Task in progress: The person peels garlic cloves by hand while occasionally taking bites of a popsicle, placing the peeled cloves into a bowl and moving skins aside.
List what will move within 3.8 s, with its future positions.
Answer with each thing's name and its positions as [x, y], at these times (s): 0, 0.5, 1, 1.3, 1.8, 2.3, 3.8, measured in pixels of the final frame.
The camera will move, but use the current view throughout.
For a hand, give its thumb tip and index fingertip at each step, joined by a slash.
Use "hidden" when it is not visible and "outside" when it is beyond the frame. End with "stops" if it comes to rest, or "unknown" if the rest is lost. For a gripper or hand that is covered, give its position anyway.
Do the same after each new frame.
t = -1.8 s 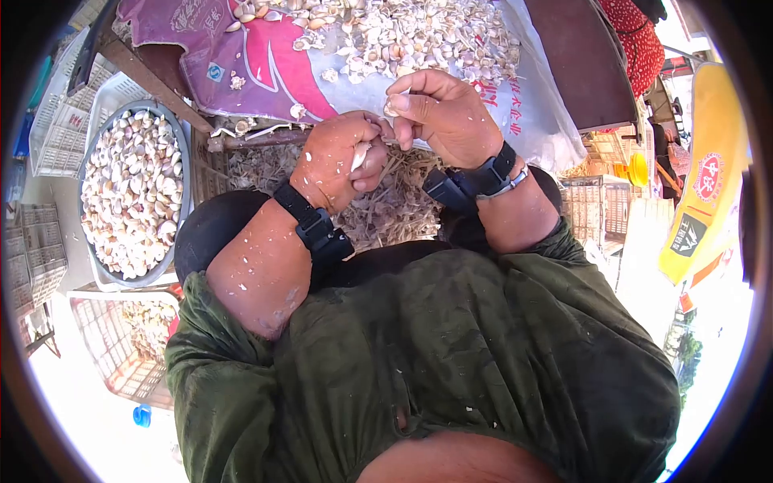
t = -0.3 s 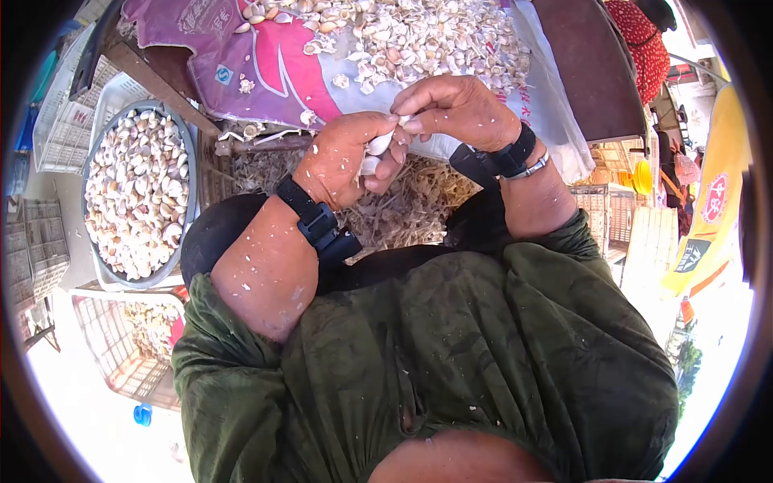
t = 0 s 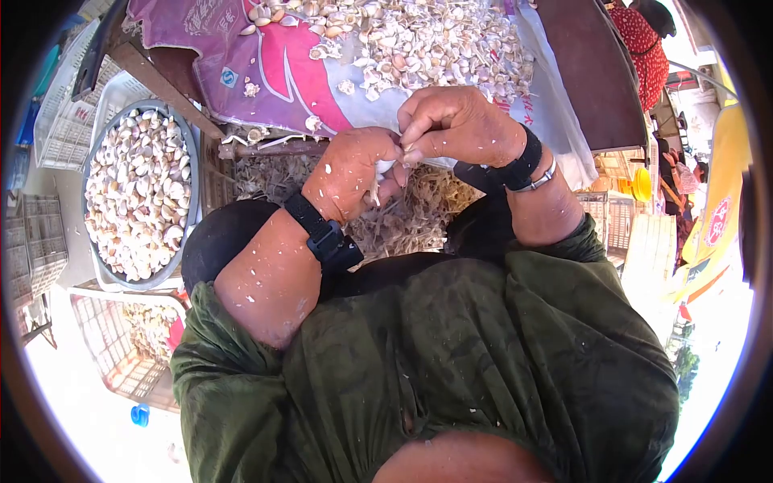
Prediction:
handful of garlic cloves: [380, 173] [370, 148] [370, 142] [375, 132] [372, 129] [387, 140] [382, 153]
pinkish garlic clove: hidden hidden [408, 61] [392, 93] [388, 92] [396, 107] [418, 114]
left hand: [395, 148]/[405, 160] [363, 103]/[393, 125] [374, 107]/[381, 121] [372, 87]/[393, 102] [377, 90]/[390, 98] [393, 94]/[406, 101] [400, 117]/[411, 129]
right hand: [416, 160]/[413, 148] [415, 72]/[408, 67] [411, 58]/[408, 57] [405, 91]/[398, 83] [409, 93]/[408, 91] [394, 123]/[387, 107] [420, 127]/[407, 111]

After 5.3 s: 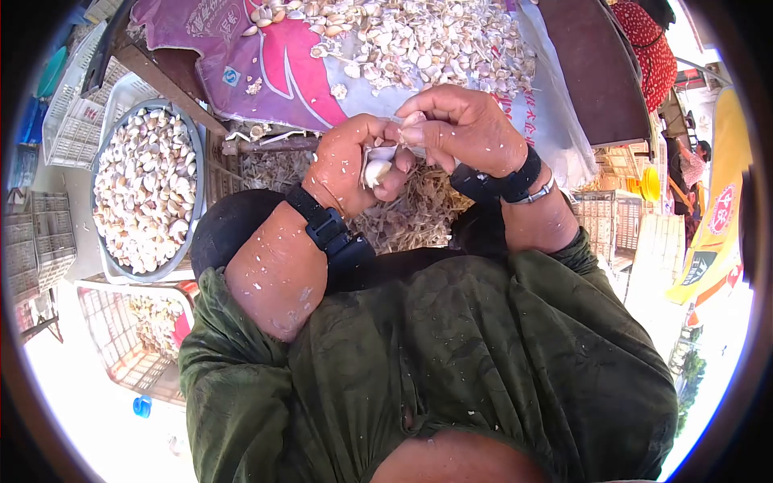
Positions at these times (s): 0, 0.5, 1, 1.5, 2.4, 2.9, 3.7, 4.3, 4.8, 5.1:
handful of garlic cloves: [378, 168] [149, 196] hidden hidden hidden hidden hidden hidden hidden hidden
large yellowish garlic clove: hidden hidden hidden hidden hidden hidden [379, 46] [366, 74] [363, 75] [365, 88]
left hand: [386, 123]/[408, 137] [135, 160]/[155, 149] [98, 198]/[117, 170] [367, 76]/[389, 85] [355, 80]/[367, 86] [347, 81]/[357, 83] [346, 76]/[360, 81] [354, 70]/[360, 77] [360, 74]/[372, 73] [355, 85]/[368, 82]
right hand: [411, 131]/[401, 120] [443, 80]/[434, 78] [427, 65]/[427, 63] [410, 61]/[414, 57] [377, 39]/[375, 37] [392, 51]/[386, 47] [380, 45]/[378, 44] [406, 69]/[397, 62] [372, 66]/[385, 97] [387, 78]/[391, 109]

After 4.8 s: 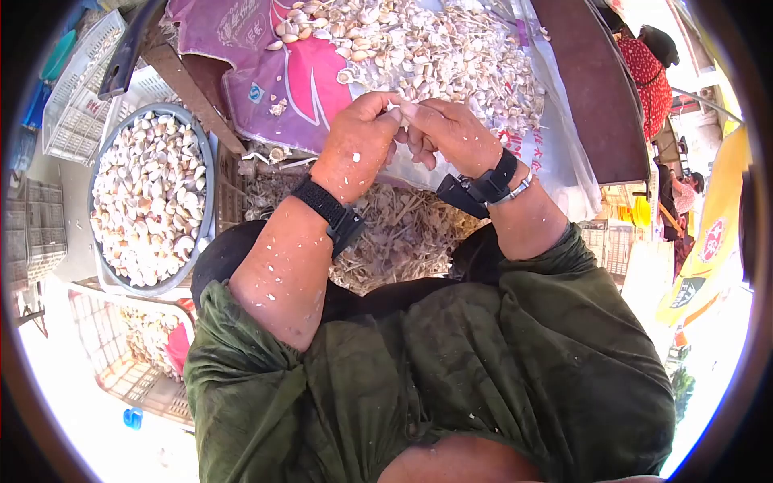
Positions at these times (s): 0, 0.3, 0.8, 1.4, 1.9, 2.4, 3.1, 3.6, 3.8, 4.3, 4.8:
white garlic clove: [382, 148] [383, 160] [345, 154] [341, 186] [335, 235] [337, 162] [344, 146] [353, 178] [356, 205] [246, 253] hidden
large yellowish garlic clove: [400, 114] [406, 130] [373, 109] [381, 146] [393, 207] [357, 147] [349, 126] [361, 158] [367, 187] [245, 227] hidden
papery garlic clove: hidden hidden hidden hidden [375, 67] [378, 56] [358, 47] [365, 121] [374, 142] [235, 176] hidden
left hand: [398, 112]/[408, 111] [397, 126]/[408, 123] [348, 108]/[374, 94] [385, 454]/[439, 468] [339, 186]/[414, 199] [340, 116]/[361, 116] [347, 99]/[357, 103] [365, 123]/[377, 135] [375, 144]/[389, 153] [222, 187]/[256, 179] [103, 199]/[104, 190]
right hand: [413, 107]/[419, 137] [431, 123]/[430, 153] [404, 70]/[391, 65] [362, 62]/[359, 55] [380, 69]/[377, 69] [381, 53]/[374, 50] [365, 44]/[359, 43] [382, 115]/[368, 108] [396, 130]/[376, 125] [417, 155]/[401, 149] [422, 106]/[418, 105]

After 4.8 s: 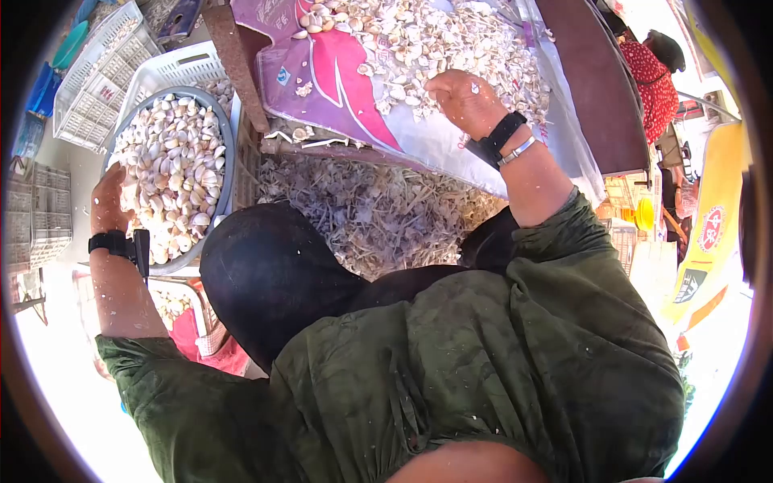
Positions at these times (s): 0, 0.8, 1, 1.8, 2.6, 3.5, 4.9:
small handful of garlic cloves: hidden [386, 137] [405, 153] [386, 138] [387, 173] [429, 161] [439, 158]
garlic clove: hidden hidden hidden [406, 111] [611, 197] hidden hidden
left hand: [120, 171]/[120, 166] [378, 105]/[392, 115] [392, 119]/[412, 140] [392, 112]/[398, 119] [400, 143]/[408, 138] [446, 140]/[446, 149] [452, 137]/[455, 141]
right hand: [438, 93]/[434, 92] [448, 84]/[436, 75] [433, 112]/[424, 107] [418, 108]/[403, 105] [614, 197]/[611, 190] [510, 123]/[506, 119] [494, 116]/[490, 112]

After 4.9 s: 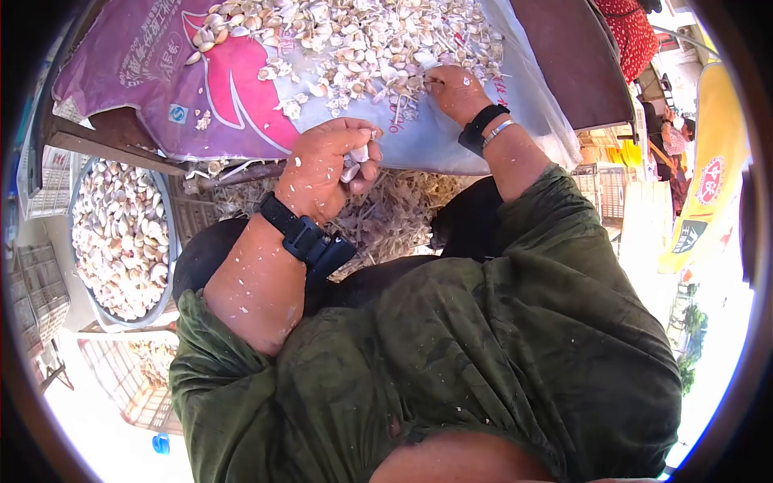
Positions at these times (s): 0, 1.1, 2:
small handful of garlic cloves: [354, 162] [324, 179] [336, 193]
garlic clove: hidden [399, 80] [361, 135]
left hand: [364, 134]/[372, 136] [335, 143]/[348, 147] [363, 151]/[375, 163]
right hand: [433, 82]/[428, 78] [399, 76]/[400, 73] [361, 131]/[351, 126]

